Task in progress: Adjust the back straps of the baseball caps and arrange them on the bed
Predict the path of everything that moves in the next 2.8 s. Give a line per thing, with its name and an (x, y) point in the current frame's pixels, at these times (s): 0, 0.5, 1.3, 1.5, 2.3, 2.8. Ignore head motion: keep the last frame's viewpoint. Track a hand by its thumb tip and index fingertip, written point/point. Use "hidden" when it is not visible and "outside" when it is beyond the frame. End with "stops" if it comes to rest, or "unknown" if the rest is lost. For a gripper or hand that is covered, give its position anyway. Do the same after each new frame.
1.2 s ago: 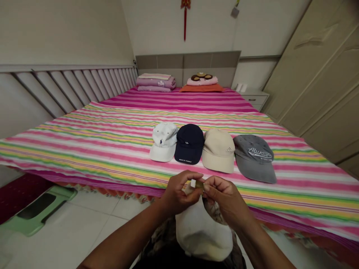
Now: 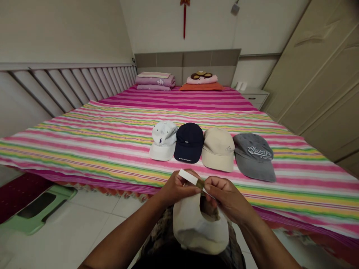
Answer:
white CK baseball cap: (199, 224) (204, 234) (202, 215) (202, 211) (199, 197) (189, 181)
left hand: (202, 191)/(200, 184) (200, 188)/(202, 188) (171, 167)/(182, 169) (175, 180)/(185, 177) (177, 197)/(183, 190) (173, 181)/(176, 176)
right hand: (203, 187)/(206, 193) (202, 187)/(207, 195) (218, 174)/(217, 178) (216, 169)/(215, 172) (221, 171)/(217, 169) (227, 183)/(213, 187)

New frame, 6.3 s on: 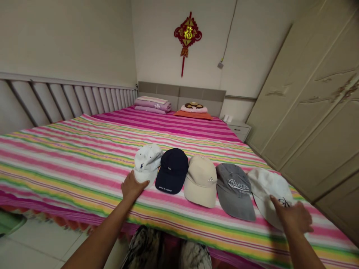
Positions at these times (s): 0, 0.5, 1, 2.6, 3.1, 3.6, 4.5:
white CK baseball cap: (270, 193) (264, 190) (267, 195) (267, 195) (267, 195) (262, 187) (231, 185)
right hand: (268, 194)/(286, 202) (263, 201)/(271, 198) (224, 196)/(226, 188) (212, 213)/(235, 196) (205, 200)/(214, 182) (264, 189)/(268, 190) (258, 189)/(262, 190)

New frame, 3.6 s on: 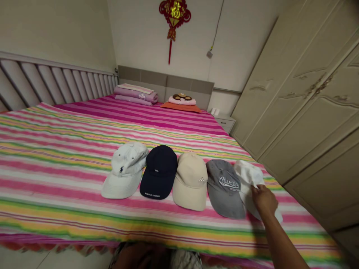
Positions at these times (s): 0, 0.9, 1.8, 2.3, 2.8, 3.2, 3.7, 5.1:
white CK baseball cap: (252, 183) (214, 201) stops
white polo-logo baseball cap: (125, 170) (125, 170) (152, 209) outside outside outside outside (87, 179)
navy baseball cap: (159, 172) (159, 172) (159, 172) (159, 172) (159, 172) (159, 172) (159, 172) (141, 200)
right hand: (253, 185)/(256, 185) (250, 187)/(252, 187) (179, 182)/(166, 189) (186, 219)/(186, 211) (167, 249)/(170, 250) (161, 240)/(172, 249) (165, 201)/(173, 212) (162, 200)/(160, 199)

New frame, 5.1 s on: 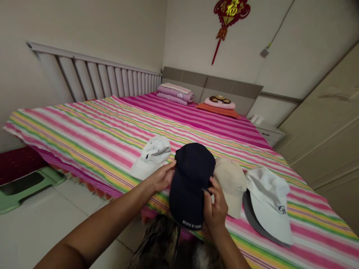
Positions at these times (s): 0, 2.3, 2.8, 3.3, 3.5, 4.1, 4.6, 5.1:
navy baseball cap: (191, 185) (152, 157) (153, 161) stops
beige baseball cap: (231, 183) (222, 182) (208, 195) (219, 238) (216, 250) (213, 250) (179, 197) (147, 164)
left hand: (177, 165)/(180, 164) (162, 165)/(162, 154) (194, 167)/(196, 166) (215, 196)/(214, 197) (221, 209)/(216, 204) (218, 206)/(211, 207) (176, 156)/(171, 160) (155, 116)/(150, 115)
right hand: (206, 191)/(204, 190) (226, 175)/(230, 176) (220, 202)/(224, 192) (267, 198)/(251, 190) (242, 210)/(232, 215) (235, 209)/(235, 223) (220, 170)/(218, 173) (234, 192)/(232, 193)

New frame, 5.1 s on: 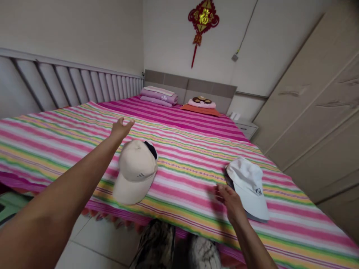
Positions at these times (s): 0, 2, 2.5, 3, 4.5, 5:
white CK baseball cap: (248, 186) (228, 189) (212, 196) (215, 247) (137, 163) (137, 163)
beige baseball cap: (135, 170) (139, 156) (133, 160) (133, 160) hidden hidden
gray lettered baseball cap: (229, 179) (229, 179) (229, 179) (229, 179) (240, 186) (240, 187)
left hand: (139, 121)/(134, 121) (147, 146)/(137, 131) (186, 179)/(192, 170) (203, 237)/(226, 216) unknown
right hand: (219, 184)/(218, 186) (242, 191)/(243, 191) (230, 205)/(228, 202) (232, 208)/(223, 192) (244, 185)/(245, 186) (240, 182)/(241, 184)

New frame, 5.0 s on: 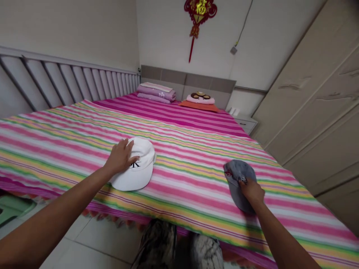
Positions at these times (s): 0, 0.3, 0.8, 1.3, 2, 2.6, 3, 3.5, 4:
gray lettered baseball cap: (241, 183) (228, 187) (213, 252) outside outside outside outside outside (176, 263)
left hand: (138, 156)/(135, 143) (177, 172)/(181, 177) (197, 205)/(201, 202) (203, 234)/(201, 225) (198, 230)/(195, 230) (200, 229)/(196, 228) (205, 226)/(199, 225) (203, 225)/(199, 222) (160, 196)/(158, 193)
right hand: (241, 179)/(241, 181) (235, 186)/(236, 183) (253, 233)/(248, 225) (207, 235)/(206, 231) (208, 235)/(203, 235) (209, 238)/(194, 222) (208, 217)/(206, 222) (217, 214)/(209, 212) (214, 189)/(216, 194)

